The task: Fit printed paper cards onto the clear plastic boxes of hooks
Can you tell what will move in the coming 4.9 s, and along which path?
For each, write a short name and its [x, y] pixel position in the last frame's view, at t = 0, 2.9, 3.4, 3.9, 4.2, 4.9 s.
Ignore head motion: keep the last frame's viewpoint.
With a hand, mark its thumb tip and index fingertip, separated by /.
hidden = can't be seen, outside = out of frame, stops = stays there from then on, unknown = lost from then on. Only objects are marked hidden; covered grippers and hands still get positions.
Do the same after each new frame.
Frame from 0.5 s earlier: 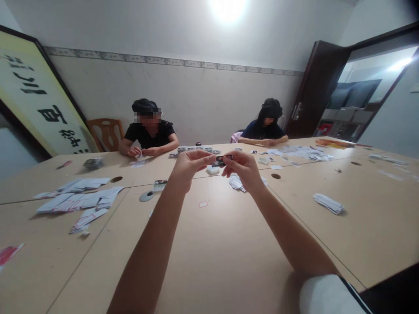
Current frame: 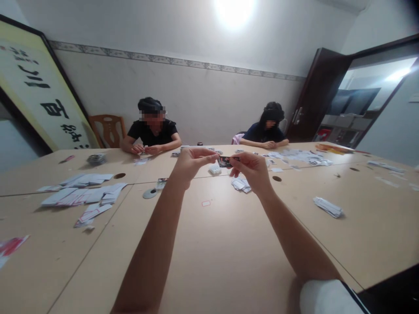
black printed paper card: [225, 161] hidden [213, 127] [213, 122] [221, 118] [234, 114]
clear plastic box of hooks: hidden hidden [197, 154] [198, 161] [205, 157] [204, 146]

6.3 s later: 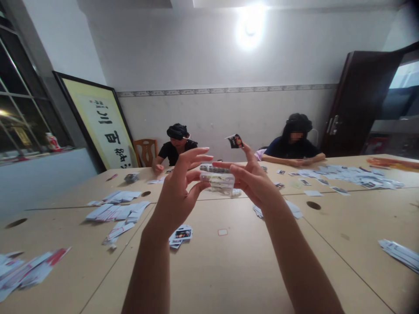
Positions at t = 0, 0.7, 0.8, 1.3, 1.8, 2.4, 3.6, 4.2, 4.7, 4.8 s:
black printed paper card: [235, 141] [222, 146] [221, 147] [241, 139] [247, 143] [242, 149] [229, 147] [230, 148] [237, 150] [237, 150]
clear plastic box of hooks: [217, 179] [211, 189] [209, 188] [220, 170] [218, 169] [216, 170] [227, 180] [226, 179] [226, 170] [225, 170]
left hand: [211, 180]/[207, 151] [217, 177]/[219, 165] [217, 176]/[219, 165] [222, 179]/[227, 167] [214, 175]/[220, 169] [211, 173]/[217, 167] [182, 163]/[186, 161] [210, 172]/[210, 162] [227, 175]/[226, 167] [226, 175]/[223, 167]
right hand: [226, 168]/[237, 142] [218, 195]/[222, 149] [217, 195]/[222, 150] [218, 181]/[245, 140] [225, 169]/[248, 140] [221, 166]/[243, 148] [243, 170]/[232, 152] [239, 172]/[234, 153] [228, 166]/[238, 148] [226, 166]/[238, 148]

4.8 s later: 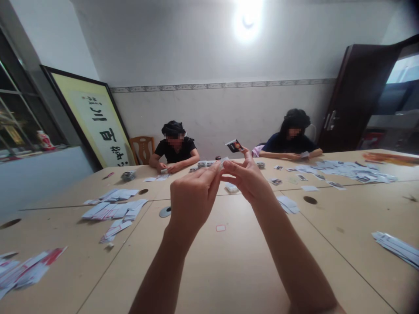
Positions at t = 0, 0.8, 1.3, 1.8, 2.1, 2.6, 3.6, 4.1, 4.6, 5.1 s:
black printed paper card: [234, 146] [239, 136] [238, 142] [245, 146] [238, 160] [228, 171] [226, 171] [227, 174] [230, 176] [231, 177]
clear plastic box of hooks: [222, 167] [221, 172] [218, 174] [215, 169] [214, 169] [217, 173] [222, 176] [223, 176] [225, 179] [227, 179]
left hand: [222, 172]/[220, 164] [220, 172]/[213, 169] [216, 172]/[214, 162] [217, 169]/[207, 163] [219, 169]/[209, 160] [221, 169]/[209, 164] [215, 163]/[213, 165] [215, 165]/[211, 165] [217, 170]/[214, 168] [217, 172]/[215, 169]
right hand: [223, 162]/[235, 144] [221, 171]/[241, 136] [224, 164]/[236, 141] [245, 156]/[245, 144] [239, 161]/[236, 158] [219, 167]/[227, 171] [219, 171]/[227, 171] [220, 173]/[228, 175] [223, 177]/[232, 179] [222, 177]/[230, 179]

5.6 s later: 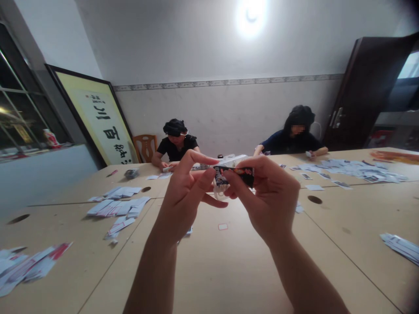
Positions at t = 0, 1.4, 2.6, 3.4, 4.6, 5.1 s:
black printed paper card: [233, 176] [234, 178] [232, 173] [225, 168] [220, 169] [220, 167]
clear plastic box of hooks: [228, 179] [230, 179] [227, 173] [222, 168] [219, 174] [219, 173]
left hand: [218, 169]/[215, 169] [220, 168]/[216, 169] [221, 171]/[215, 170] [216, 165]/[210, 163] [211, 163]/[203, 167] [211, 163]/[202, 166]
right hand: [225, 176]/[234, 177] [225, 178]/[234, 180] [222, 174]/[232, 175] [223, 168]/[225, 170] [228, 166]/[236, 169] [231, 162]/[238, 168]

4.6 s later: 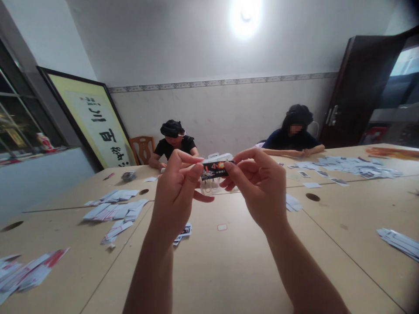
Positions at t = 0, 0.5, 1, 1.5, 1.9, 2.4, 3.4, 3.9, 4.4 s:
left hand: [207, 164]/[199, 167] [207, 163]/[198, 167] [209, 164]/[200, 168] [209, 165]/[201, 172] [210, 168]/[202, 175] [209, 168]/[202, 174] [210, 171]/[199, 169] [223, 184]/[198, 169] [214, 176]/[197, 168]
right hand: [224, 166]/[232, 169] [227, 163]/[234, 168] [227, 163]/[233, 169] [229, 165]/[240, 173] [231, 166]/[242, 175] [230, 166]/[242, 175] [232, 164]/[246, 166] [229, 160]/[237, 163] [228, 160]/[235, 162]

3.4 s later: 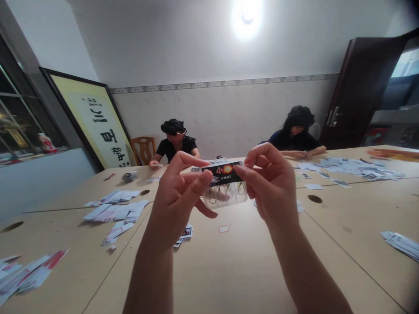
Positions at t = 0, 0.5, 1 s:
left hand: [214, 173]/[203, 171] [227, 186]/[201, 170] [217, 177]/[200, 169]
right hand: [236, 165]/[251, 168] [233, 162]/[240, 164] [231, 161]/[239, 163]

